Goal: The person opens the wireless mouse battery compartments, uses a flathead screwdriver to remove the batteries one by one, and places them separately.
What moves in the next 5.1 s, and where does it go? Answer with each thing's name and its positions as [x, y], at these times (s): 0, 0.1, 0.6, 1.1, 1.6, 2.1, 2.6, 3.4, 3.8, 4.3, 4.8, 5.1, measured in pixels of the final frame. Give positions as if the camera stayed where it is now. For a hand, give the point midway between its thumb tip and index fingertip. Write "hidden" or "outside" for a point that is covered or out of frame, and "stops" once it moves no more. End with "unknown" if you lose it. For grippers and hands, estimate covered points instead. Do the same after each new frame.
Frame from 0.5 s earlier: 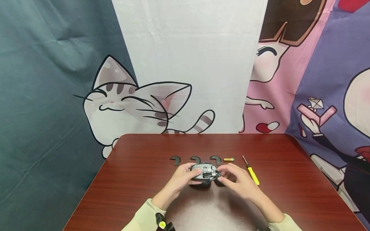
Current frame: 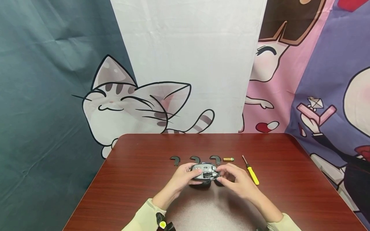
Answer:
dark gray wireless mouse: [204, 172] [204, 172] [204, 172] [204, 172] [202, 172] [200, 170] [195, 169] [185, 166] [181, 166] [177, 168] [176, 169] [174, 170]
black and silver battery: [210, 175] [210, 175] [211, 175] [211, 176] [211, 174] [212, 173] [213, 172] [210, 167] [208, 164] [206, 161] [203, 159] [200, 159]
left hand: [202, 170] [203, 170] [203, 170] [202, 170] [201, 169] [198, 168] [193, 166] [182, 164] [178, 165] [174, 166] [172, 167] [170, 168]
right hand: [217, 177] [217, 177] [216, 178] [215, 179] [216, 177] [218, 176] [218, 174] [216, 169] [214, 166] [211, 163] [208, 161] [205, 161]

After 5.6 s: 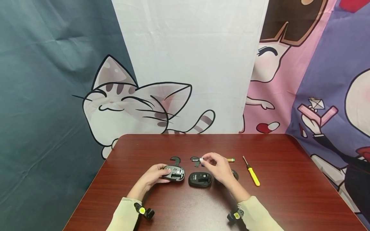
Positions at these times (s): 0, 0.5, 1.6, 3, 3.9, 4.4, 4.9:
black and silver battery: [197, 160] [193, 160] [189, 158] [186, 160] [185, 162] stops
right hand: [202, 161] [198, 161] [193, 160] [188, 160] [186, 162] [187, 163] [189, 166]

